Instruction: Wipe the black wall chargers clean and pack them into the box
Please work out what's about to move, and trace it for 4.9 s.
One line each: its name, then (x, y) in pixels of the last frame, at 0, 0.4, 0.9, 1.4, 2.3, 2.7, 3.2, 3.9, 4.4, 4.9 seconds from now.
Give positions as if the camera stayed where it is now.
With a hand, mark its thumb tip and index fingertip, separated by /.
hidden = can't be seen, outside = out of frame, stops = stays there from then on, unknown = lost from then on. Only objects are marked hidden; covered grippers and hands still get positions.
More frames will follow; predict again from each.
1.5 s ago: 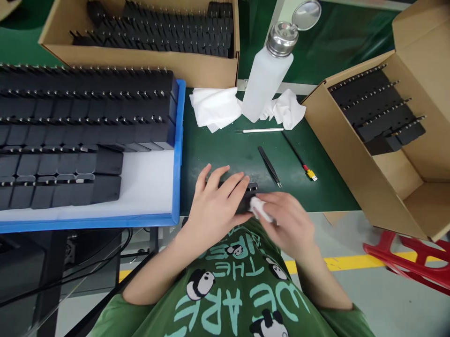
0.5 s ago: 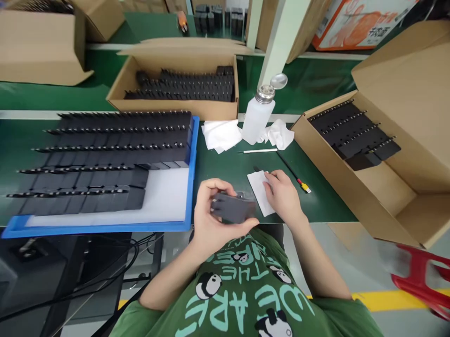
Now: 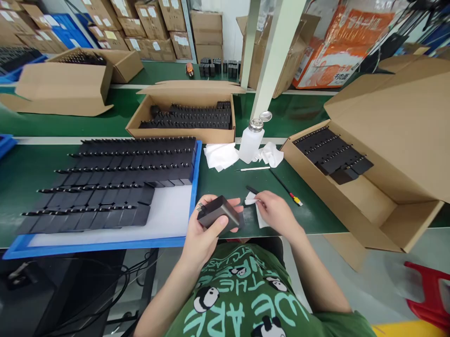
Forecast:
white wiping cloth: (259, 210) (284, 195) stops
black tweezers: (252, 190) (255, 192) (301, 260) (297, 271) (302, 268) stops
black wall charger: (219, 213) (231, 235) (228, 245) (227, 243) (228, 244) (227, 246) (226, 247) stops
left hand: (225, 213)/(220, 202) (246, 241)/(238, 214) (241, 242)/(234, 223) (237, 243)/(234, 222) (239, 243)/(234, 221) (239, 246)/(233, 224) (238, 248)/(232, 225) (237, 249)/(231, 226) stops
right hand: (263, 199)/(258, 200) (265, 196)/(262, 199) (290, 272)/(298, 260) (269, 261)/(272, 254) (263, 250)/(243, 242) (262, 257)/(239, 248) (259, 256)/(238, 249) (258, 258)/(237, 249) (257, 260)/(236, 251) (258, 258)/(235, 247)

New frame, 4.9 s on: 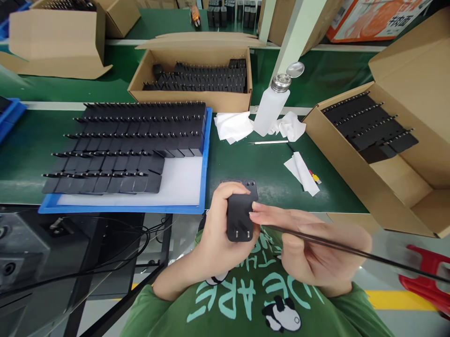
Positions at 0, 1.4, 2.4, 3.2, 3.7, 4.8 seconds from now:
black tweezers: (341, 247) (365, 197) (277, 160) stops
black wall charger: (240, 217) (239, 212) (266, 216) (223, 192) (223, 185) (223, 195)
black wall charger: (252, 188) (252, 188) hidden (261, 192) (259, 185) (260, 191)
left hand: (252, 219)/(249, 196) (254, 212)/(247, 190) (277, 223)/(271, 181) (232, 202)/(232, 171) (229, 200)/(229, 165) (235, 196)/(237, 182)
right hand: (285, 231)/(260, 217) (318, 192)/(326, 185) (289, 196)/(288, 173) (262, 203)/(267, 187) (252, 205)/(262, 165) (253, 206)/(245, 208)

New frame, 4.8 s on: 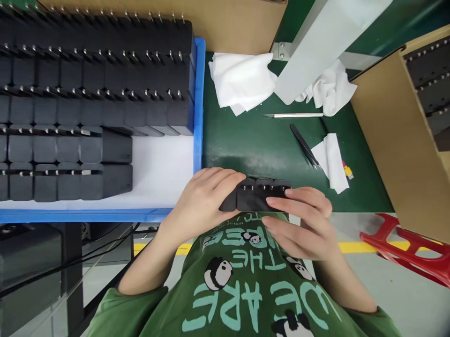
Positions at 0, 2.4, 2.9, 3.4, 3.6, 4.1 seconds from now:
black wall charger: (229, 199) (298, 303) (292, 299) (287, 290) (286, 286) (281, 280)

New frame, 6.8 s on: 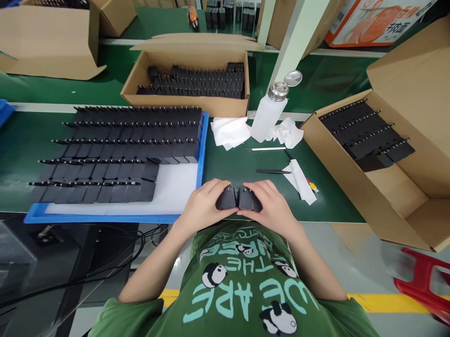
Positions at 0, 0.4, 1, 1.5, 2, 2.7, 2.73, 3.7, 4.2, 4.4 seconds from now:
black wall charger: hidden (228, 224) (229, 226) (256, 234) (312, 218) hidden hidden hidden hidden hidden
black wall charger: (226, 198) (222, 198) (223, 201) (253, 204) (322, 203) hidden hidden hidden hidden hidden
black wall charger: (247, 198) (283, 200) (298, 199) (331, 209) outside (362, 162) (361, 162) (367, 168) hidden hidden
black wall charger: hidden (281, 226) (301, 227) (334, 241) outside hidden hidden hidden hidden hidden
left hand: (235, 207)/(230, 188) (196, 180)/(232, 185) (200, 187)/(234, 186) (241, 179)/(266, 194) (334, 199)/(313, 185) (405, 144)/(385, 127) (406, 144)/(386, 126) (404, 142)/(378, 126) (404, 151)/(383, 134) (418, 155)/(394, 147)
right hand: (241, 211)/(244, 187) (302, 184)/(264, 186) (323, 187)/(281, 188) (360, 197)/(306, 193) (435, 209)/outside (364, 173)/(370, 164) (364, 172)/(369, 163) (361, 173)/(371, 161) (372, 164)/(375, 151) (384, 166)/(388, 146)

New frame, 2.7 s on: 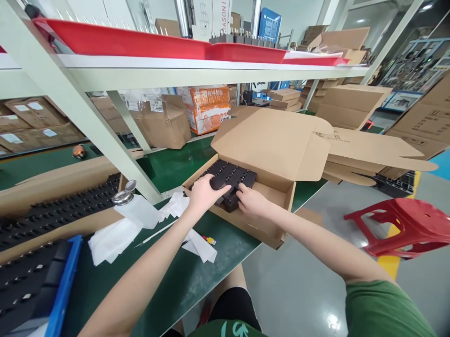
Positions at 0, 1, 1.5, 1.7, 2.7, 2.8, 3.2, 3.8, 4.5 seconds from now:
left hand: (228, 186)/(217, 180) (225, 186)/(215, 181) (233, 189)/(222, 183) (238, 189)/(230, 188) (202, 191)/(198, 190) (184, 207)/(181, 207) outside outside outside
right hand: (237, 206)/(237, 198) (235, 209)/(237, 197) (231, 202)/(230, 192) (229, 203)/(227, 189) (236, 208)/(221, 206) (234, 206)/(221, 211) unknown

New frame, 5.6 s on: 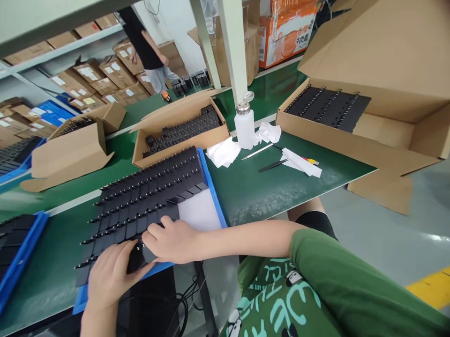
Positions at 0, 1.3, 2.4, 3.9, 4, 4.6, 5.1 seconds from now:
white wiping cloth: (301, 163) (301, 163) (301, 163) (299, 164) (296, 162) (244, 113) (247, 116)
row of black wall chargers: (139, 255) (272, 196) stops
left hand: (152, 252)/(142, 241) (266, 214)/(252, 185) (262, 214)/(251, 185) (264, 218)/(243, 186) (264, 218)/(243, 186) (260, 219)/(242, 187) (265, 218)/(243, 184)
right hand: (151, 256)/(151, 236) (292, 201)/(276, 178) (303, 198)/(289, 172) (297, 162)/(302, 161) (299, 165)/(308, 165) (251, 101)/(249, 103) (247, 107)/(242, 112)

